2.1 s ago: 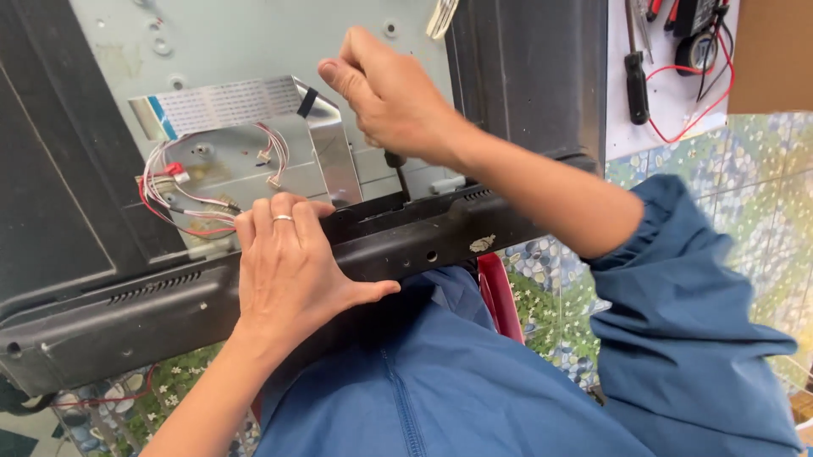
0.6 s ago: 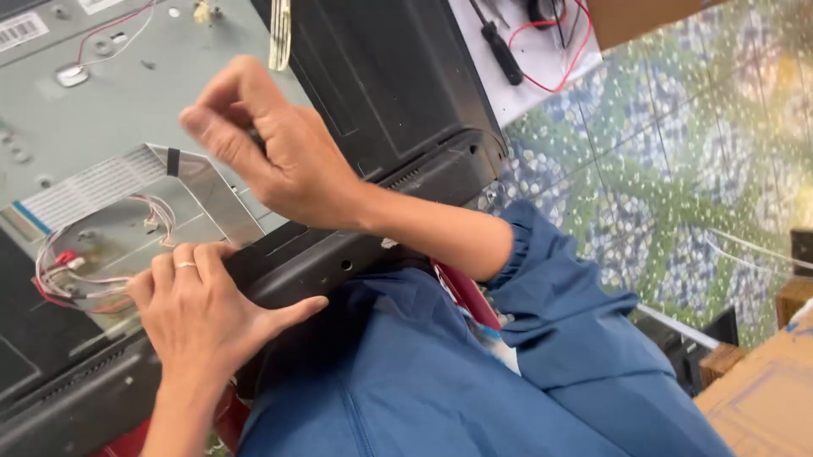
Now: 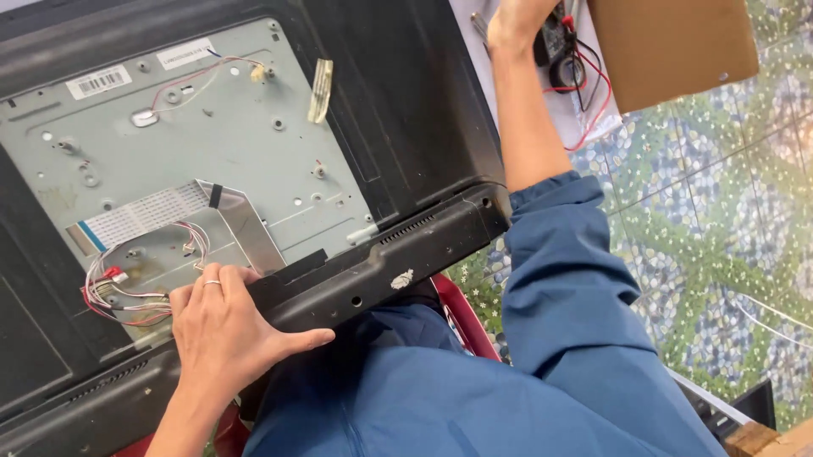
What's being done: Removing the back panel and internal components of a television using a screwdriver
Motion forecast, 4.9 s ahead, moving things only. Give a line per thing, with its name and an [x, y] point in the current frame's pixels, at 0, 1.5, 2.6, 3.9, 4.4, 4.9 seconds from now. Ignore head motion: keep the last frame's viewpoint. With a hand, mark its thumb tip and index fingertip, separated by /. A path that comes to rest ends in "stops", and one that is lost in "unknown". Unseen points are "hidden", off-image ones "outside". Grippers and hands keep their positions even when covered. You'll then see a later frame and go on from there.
long black-handled screwdriver: [508, 19] [309, 221] [318, 221] [312, 239] [322, 215] [341, 224]
left hand: [329, 338]/[250, 281] [335, 342]/[247, 290] [306, 325]/[215, 294] [319, 345]/[234, 295] [317, 352]/[214, 304] outside
right hand: [505, 34]/[517, 11] [224, 211]/[253, 198] [246, 210]/[263, 196] [223, 238]/[265, 222] [239, 227]/[297, 220] [258, 232]/[305, 229]

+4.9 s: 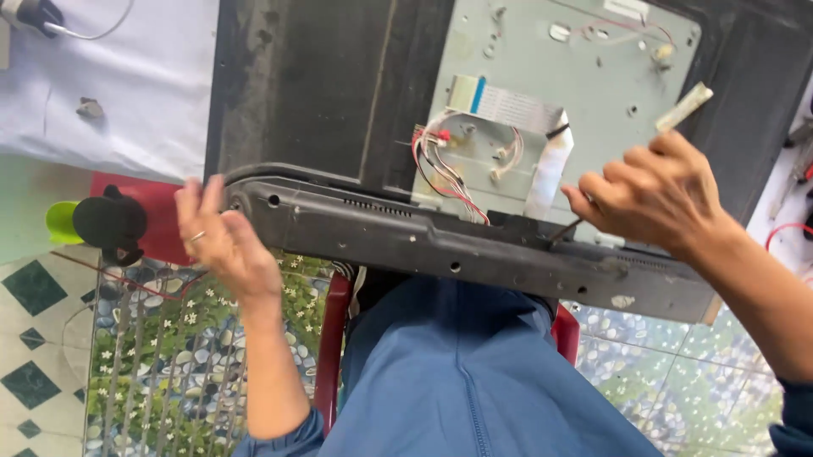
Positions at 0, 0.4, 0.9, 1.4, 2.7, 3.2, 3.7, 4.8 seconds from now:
long black-handled screwdriver: [587, 213] [683, 115] [436, 186] [464, 200] [236, 217] [162, 215] [177, 232] [174, 234]
left hand: [228, 216]/[219, 179] [235, 215]/[244, 177] [224, 220]/[216, 179] [211, 203]/[227, 200] [223, 219]/[238, 215] [174, 223]/[156, 206] [223, 226]/[221, 227] [226, 217]/[227, 227]
right hand: [566, 177]/[624, 206] [670, 75]/[719, 104] [458, 205]/[435, 173] [491, 225]/[510, 174] [236, 230]/[227, 208] [139, 256]/[177, 204] [197, 215]/[194, 246] [103, 234]/[123, 207]

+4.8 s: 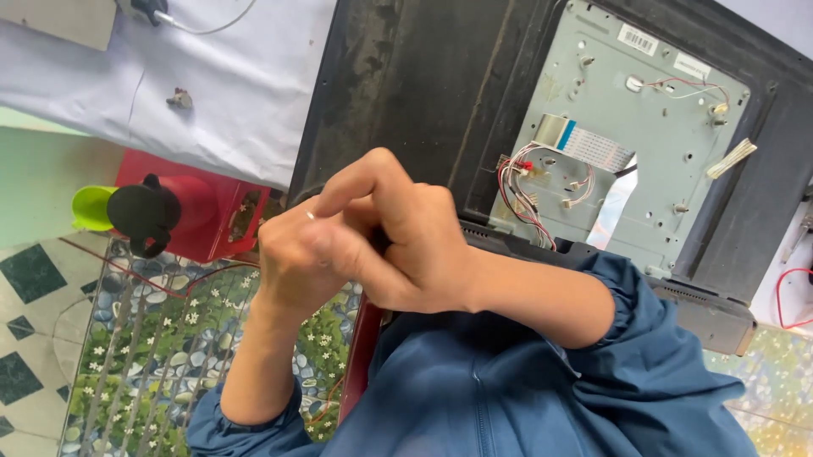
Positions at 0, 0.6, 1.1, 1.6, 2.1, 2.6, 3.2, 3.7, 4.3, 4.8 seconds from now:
long black-handled screwdriver: [379, 237] [361, 239] [348, 241] [349, 229] [351, 217] [356, 235] [344, 237] [325, 201] [377, 218] [334, 208]
left hand: [354, 223]/[346, 232] [345, 227]/[338, 212] [345, 228]/[336, 225] [342, 230]/[314, 230] [337, 214]/[333, 217] [358, 216]/[358, 197] [362, 230]/[368, 210] [360, 195]/[359, 198] [358, 213]/[374, 196] [361, 235]/[362, 195]
right hand: [323, 232]/[331, 208] [295, 272]/[306, 239] [284, 243]/[319, 221] [278, 272]/[308, 249] [294, 275]/[328, 262] [305, 278]/[283, 207] [340, 227]/[397, 233] [360, 200]/[375, 224] [381, 199]/[361, 211] [320, 250]/[314, 197]

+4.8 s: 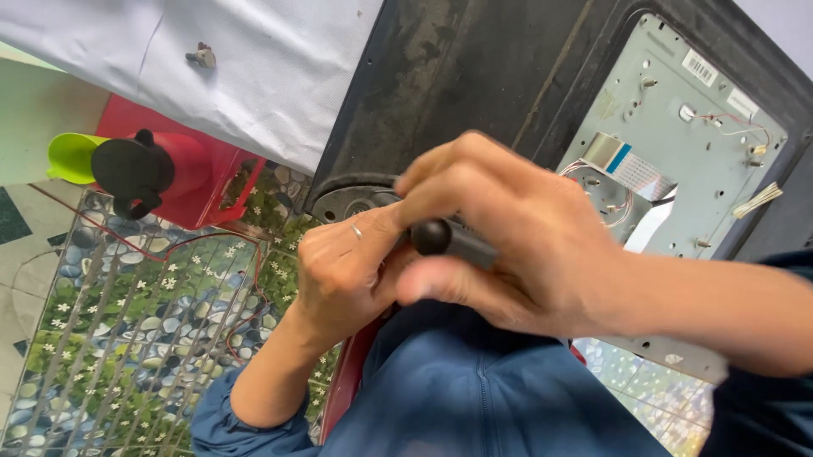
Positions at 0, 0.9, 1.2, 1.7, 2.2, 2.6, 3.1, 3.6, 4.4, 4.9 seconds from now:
long black-handled screwdriver: [429, 237] [444, 252] [449, 262] [417, 266] [453, 282] [481, 295] hidden hidden hidden [427, 251]
left hand: [423, 254]/[419, 204] [403, 249]/[396, 261] [411, 246]/[412, 244] [416, 233]/[400, 222] [404, 245]/[394, 202] [397, 237]/[380, 225] [433, 238]/[398, 205] [380, 257]/[388, 202] [389, 219]/[364, 232] [406, 227]/[397, 210]
right hand: [418, 290]/[398, 217] [394, 275]/[424, 252] [437, 386]/[392, 349] [440, 199]/[408, 213] [370, 287]/[382, 290] [431, 364]/[406, 304] [430, 198]/[414, 197] [427, 214]/[449, 207] [434, 209]/[417, 231] [400, 272]/[461, 227]

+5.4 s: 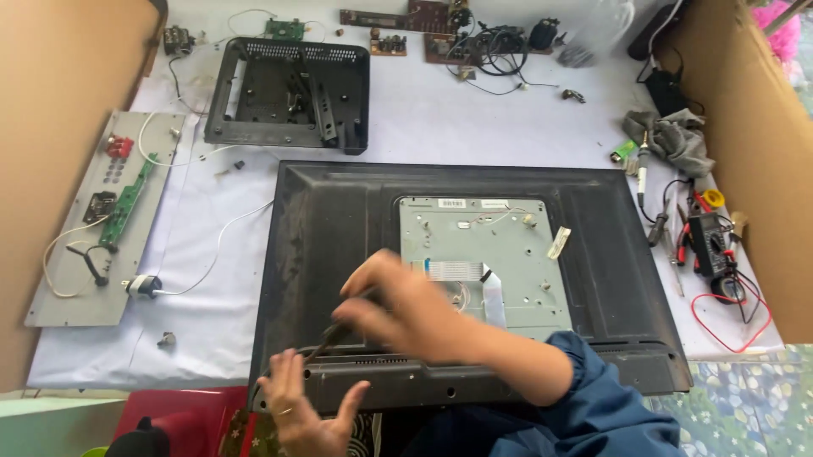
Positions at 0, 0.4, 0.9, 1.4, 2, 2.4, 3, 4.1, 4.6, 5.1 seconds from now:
black flat-screen television: [467, 273] [463, 275] [465, 262] [465, 262] [465, 262] [465, 262] [478, 260] [496, 256] stops
long black-handled screwdriver: [340, 329] [611, 354] [624, 386] [650, 404] [681, 424] [700, 437] [696, 442] [688, 451] [779, 376] [763, 326]
left hand: [365, 383]/[296, 360] [455, 403]/[449, 360] [471, 387]/[455, 356] [525, 339]/[510, 283] [590, 407]/[593, 342] [597, 393]/[601, 344] [595, 399]/[597, 349] [571, 427]/[564, 347] [538, 414]/[510, 351] [532, 410]/[509, 352]
right hand: [343, 313]/[351, 294] [567, 366]/[559, 327] [593, 398]/[584, 357] [612, 373]/[616, 333] [703, 379]/[691, 366] [706, 383]/[698, 373] [707, 384]/[700, 379] [697, 390]/[689, 389] [799, 378]/outside [799, 332]/outside

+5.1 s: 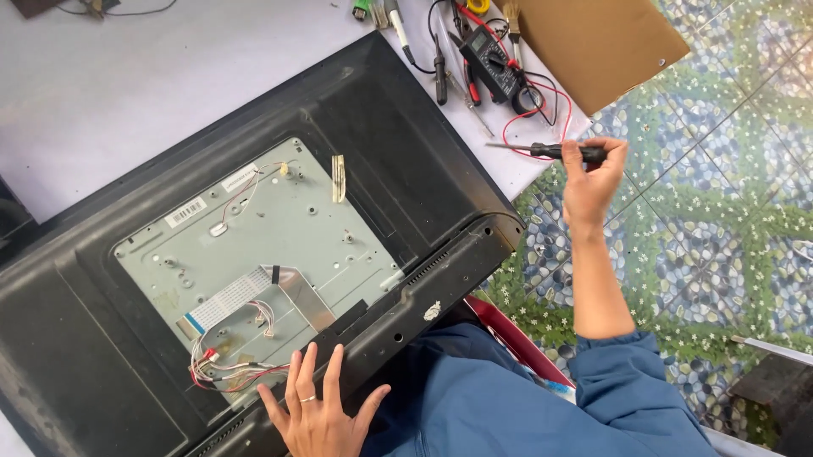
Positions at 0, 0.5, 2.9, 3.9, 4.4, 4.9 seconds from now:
black flat-screen television: [244, 282] [244, 280] [227, 248] [212, 283] [170, 225] [82, 260]
long black-handled screwdriver: [544, 150] [522, 154] hidden hidden hidden hidden
left hand: [388, 380]/[337, 350] [380, 376]/[341, 349] [301, 375]/[234, 333] [240, 441]/[199, 445] [20, 453]/[46, 414] outside
right hand: [569, 140]/[589, 145] [539, 152]/[561, 153] [670, 74]/[687, 56] [458, 251]/[420, 207] unknown

